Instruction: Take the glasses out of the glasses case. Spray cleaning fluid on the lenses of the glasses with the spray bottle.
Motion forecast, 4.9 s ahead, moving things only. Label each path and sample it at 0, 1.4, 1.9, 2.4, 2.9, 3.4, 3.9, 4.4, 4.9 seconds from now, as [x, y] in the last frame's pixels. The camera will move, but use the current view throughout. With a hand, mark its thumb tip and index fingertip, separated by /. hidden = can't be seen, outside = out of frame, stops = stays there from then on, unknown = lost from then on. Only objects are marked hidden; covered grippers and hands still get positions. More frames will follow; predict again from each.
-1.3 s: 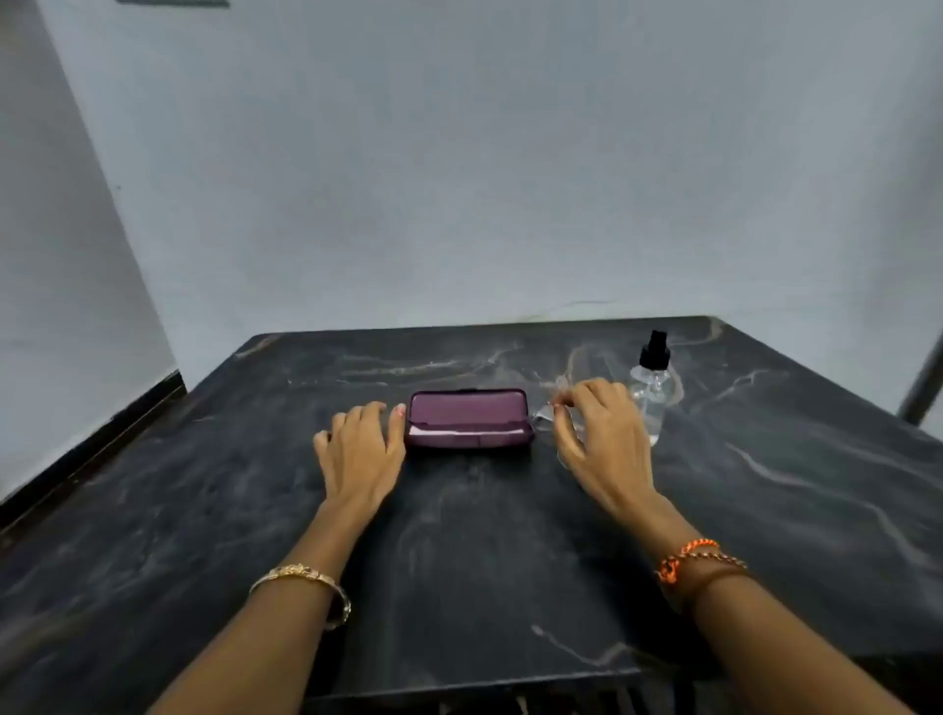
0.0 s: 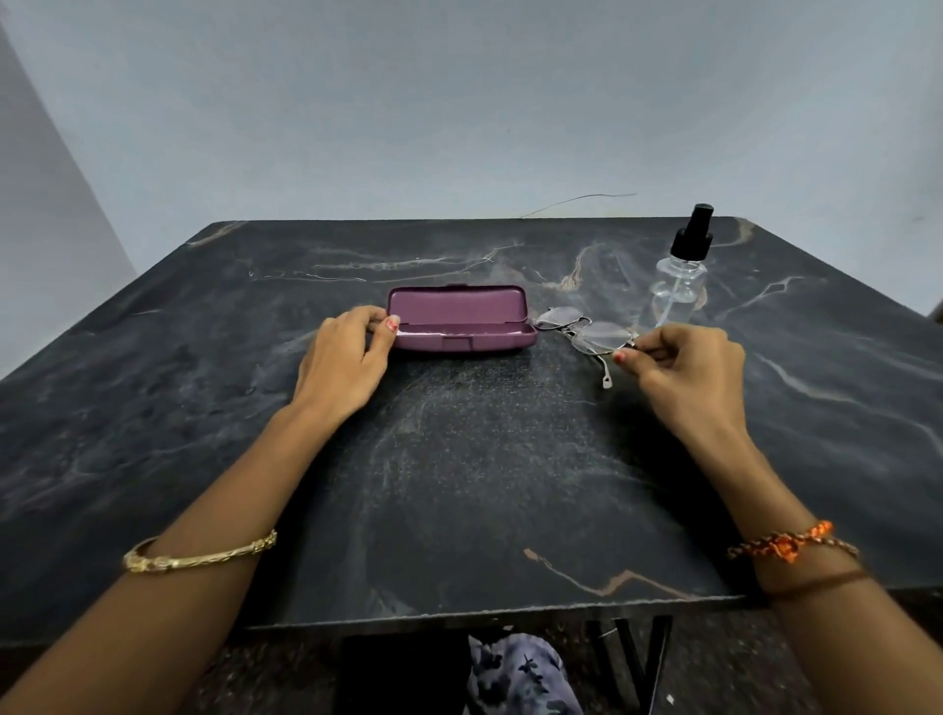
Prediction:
wire-frame glasses: [585, 333] [454, 256] [476, 218] [492, 232] [548, 257] [584, 258] [564, 240] [537, 213] [566, 157]
left hand: [392, 313]/[389, 311] [374, 248]/[389, 239] [381, 194]/[382, 178] [393, 217]/[387, 191] [441, 253]/[452, 237] [512, 272]/[521, 274] [502, 266]/[504, 244] [464, 218]/[465, 192] [498, 169]/[506, 143]
right hand: [613, 349]/[619, 348] [519, 263]/[518, 254] [553, 219]/[553, 200] [579, 219]/[580, 199] [621, 198]/[619, 183] [646, 180]/[648, 171] [635, 190]/[642, 174] [612, 211]/[632, 159] [659, 233]/[722, 181]

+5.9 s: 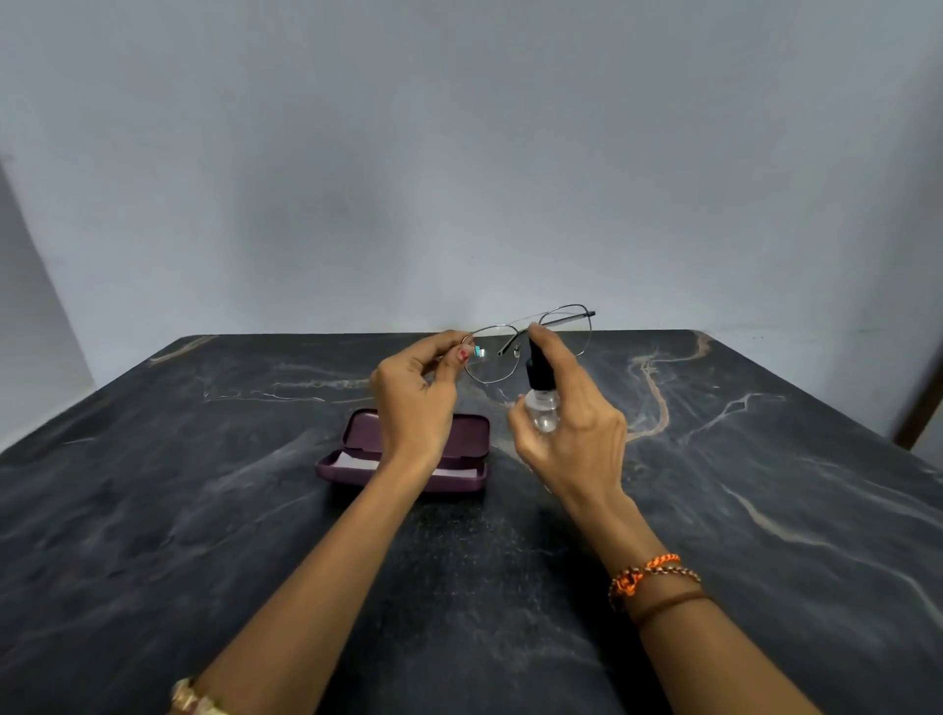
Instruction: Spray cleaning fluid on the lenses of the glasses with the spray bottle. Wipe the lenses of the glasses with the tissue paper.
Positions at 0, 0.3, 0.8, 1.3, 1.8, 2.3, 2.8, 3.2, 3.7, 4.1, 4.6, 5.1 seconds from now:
wire-frame glasses: [523, 339] [527, 343] [534, 344] [534, 344] [530, 344] [508, 332] [491, 332] [316, 350] [324, 360] [329, 359] [339, 370] [344, 372]
clear spray bottle with black nozzle: [545, 408] [547, 408] [555, 410] [615, 395] [624, 391] [616, 410] [616, 418] stops
white tissue paper: [439, 472] [439, 472] [439, 472] [439, 472] [439, 472] [439, 472] [439, 472] [439, 472] [439, 472] [439, 472] [305, 500] [314, 467]
left hand: [469, 347]/[461, 318] [471, 347]/[466, 322] [475, 347]/[470, 324] [473, 345]/[464, 316] [467, 343]/[460, 316] [441, 338]/[432, 309] [421, 327]/[413, 299] [231, 355]/[232, 333] [246, 360]/[250, 350] [252, 363]/[250, 347] [261, 367]/[259, 351] [265, 368]/[265, 352]
right hand: [518, 403]/[530, 325] [518, 403]/[531, 326] [525, 397]/[544, 330] [586, 388]/[630, 313] [599, 375]/[649, 310] [583, 399]/[647, 341] [579, 369]/[659, 334] [448, 439]/[448, 427] [430, 469]/[453, 463] [445, 466]/[453, 470] [441, 460]/[446, 471] [437, 418]/[438, 436]

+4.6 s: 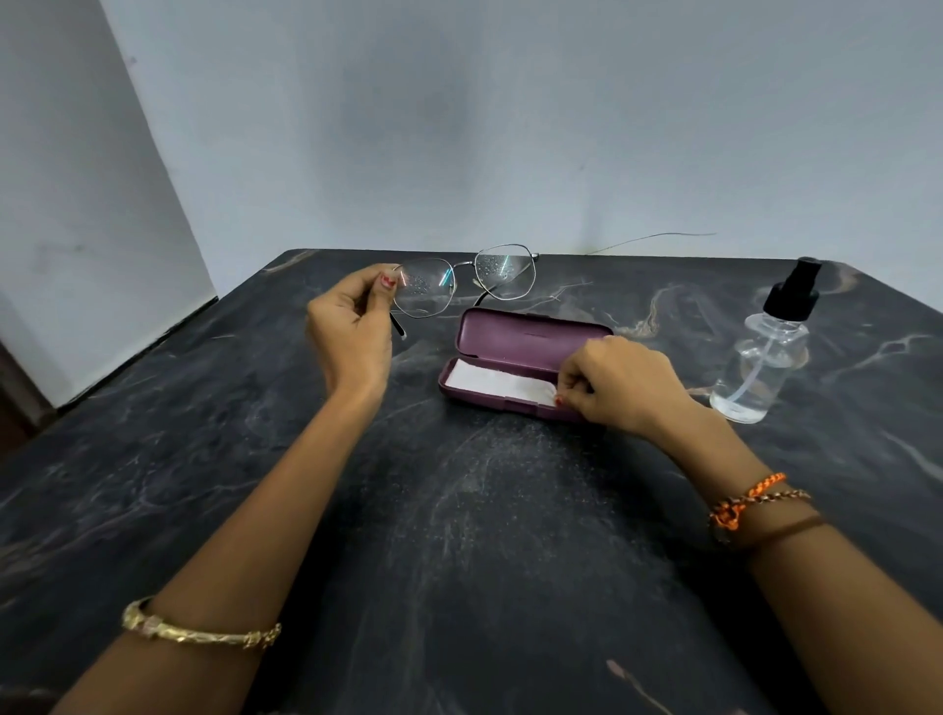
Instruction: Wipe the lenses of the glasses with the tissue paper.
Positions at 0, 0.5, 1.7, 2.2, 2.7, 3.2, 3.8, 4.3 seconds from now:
wire-frame glasses: [464, 279] [470, 281] [526, 286] [545, 303] [550, 299] [572, 300] [562, 285] [560, 295]
white tissue paper: [504, 385] [527, 358] [567, 295] [581, 304] [594, 310] [617, 295] [629, 298] [606, 306]
left hand: [391, 271]/[390, 254] [396, 272]/[395, 256] [454, 280]/[455, 258] [478, 291]/[482, 271] [471, 285]/[475, 266] [495, 291]/[496, 268] [478, 282]/[479, 259] [476, 284]/[481, 262]
right hand: [559, 378]/[562, 390] [561, 334]/[561, 352] [589, 286]/[594, 270] [606, 272]/[596, 270] [598, 293]/[581, 271] [639, 253]/[622, 260] [645, 268]/[625, 262] [616, 281]/[598, 270]

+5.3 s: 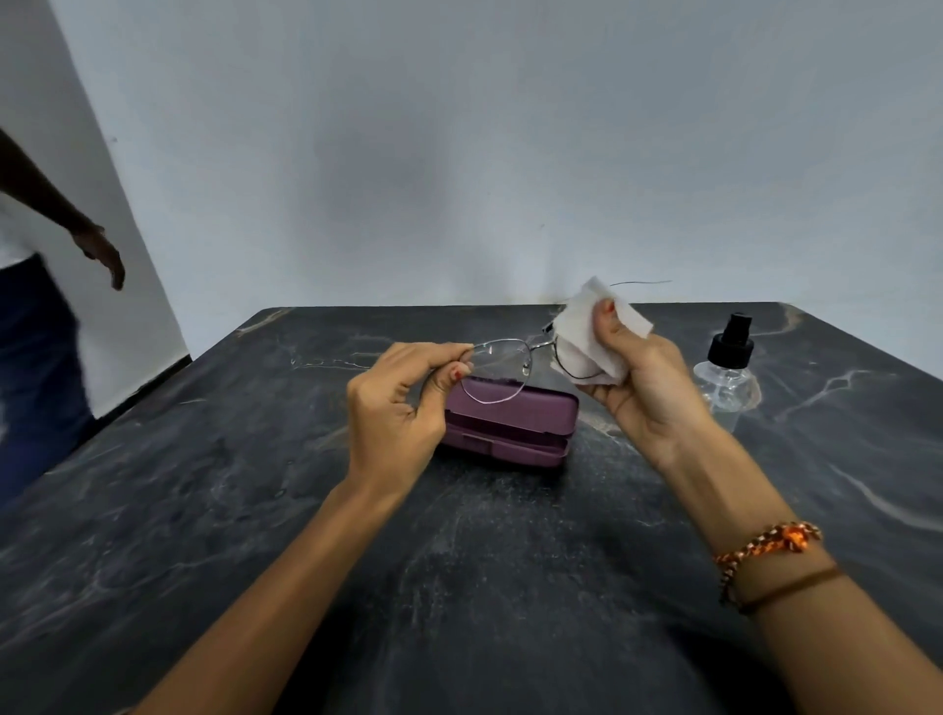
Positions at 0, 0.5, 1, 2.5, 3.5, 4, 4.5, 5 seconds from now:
wire-frame glasses: [536, 358] [528, 352] [523, 355] [523, 354] [489, 313] [548, 347] [552, 349] [562, 350]
white tissue paper: [595, 333] [589, 348] [572, 350] [580, 347] [535, 358] [514, 368] [514, 384] [516, 377]
left hand: [461, 356]/[462, 332] [451, 351]/[452, 327] [450, 353]/[451, 332] [450, 357]/[447, 333] [415, 337]/[416, 314] [468, 368]/[471, 339] [461, 362]/[471, 337] [477, 373]/[474, 339]
right hand: [599, 309]/[576, 313] [582, 333]/[572, 326] [564, 339]/[558, 324] [569, 329]/[563, 322] [565, 332]/[539, 333] [529, 344]/[493, 339] [502, 367]/[486, 360] [497, 373]/[484, 355]

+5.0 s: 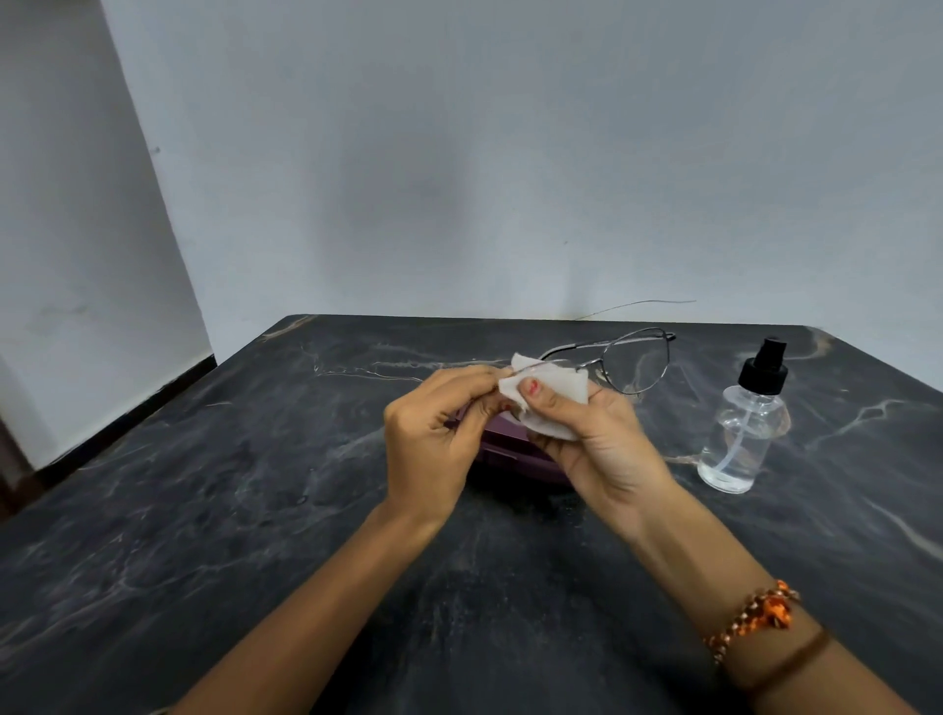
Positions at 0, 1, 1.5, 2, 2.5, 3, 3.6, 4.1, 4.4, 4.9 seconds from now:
wire-frame glasses: [592, 370] [597, 356] [601, 356] [592, 360] [587, 358] [583, 349] [596, 354] [595, 358] [603, 367] [599, 356]
white tissue paper: [545, 395] [566, 387] [555, 395] [559, 399] [555, 396] [559, 389] [560, 389] [554, 390] [560, 390] [553, 395]
left hand: [504, 389]/[503, 355] [501, 389]/[516, 370] [488, 384]/[504, 371] [490, 391]/[505, 373] [483, 383]/[495, 368] [487, 386]/[500, 359] [485, 384]/[502, 365] [484, 386]/[500, 358] [498, 397]/[516, 381] [493, 381]/[503, 357]
right hand: [526, 391]/[512, 372] [557, 361]/[529, 362] [539, 380]/[523, 372] [540, 386]/[542, 359] [538, 387]/[525, 380] [551, 381]/[545, 354] [549, 374]/[534, 358] [541, 374]/[518, 363] [551, 360]/[534, 364] [527, 404]/[524, 370]

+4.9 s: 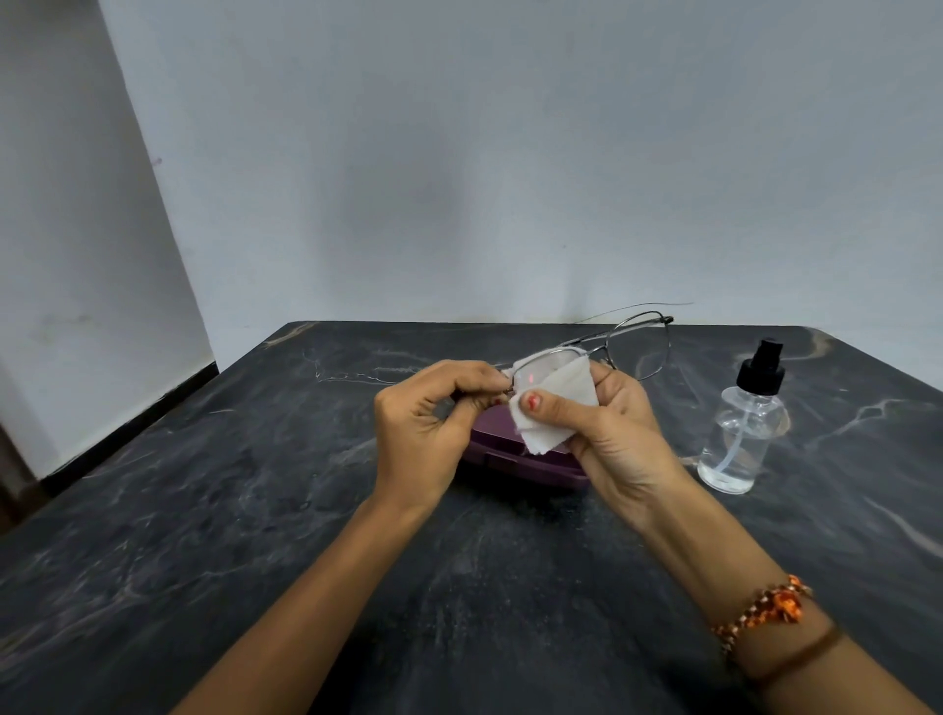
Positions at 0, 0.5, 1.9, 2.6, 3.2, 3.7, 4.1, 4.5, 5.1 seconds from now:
wire-frame glasses: [597, 358] [605, 357] [558, 357] [557, 346] [521, 342] [516, 333] [518, 338] [529, 349] [559, 392]
white tissue paper: [553, 398] [558, 392] [536, 406] [560, 402] [610, 427] [622, 442] [640, 483] stops
left hand: [493, 384]/[502, 360] [498, 388]/[510, 365] [467, 375]/[477, 363] [492, 387]/[503, 377] [452, 363]/[459, 358] [453, 365]/[457, 357] [449, 359]/[453, 353] [457, 366]/[465, 357] [482, 391]/[496, 381]
right hand: [527, 406]/[523, 373] [536, 376]/[529, 364] [526, 383]/[507, 393] [534, 383]/[533, 386] [590, 411]/[606, 388] [618, 408]/[626, 383] [633, 443]/[637, 407] [618, 371]/[609, 369] [635, 340]/[607, 353]

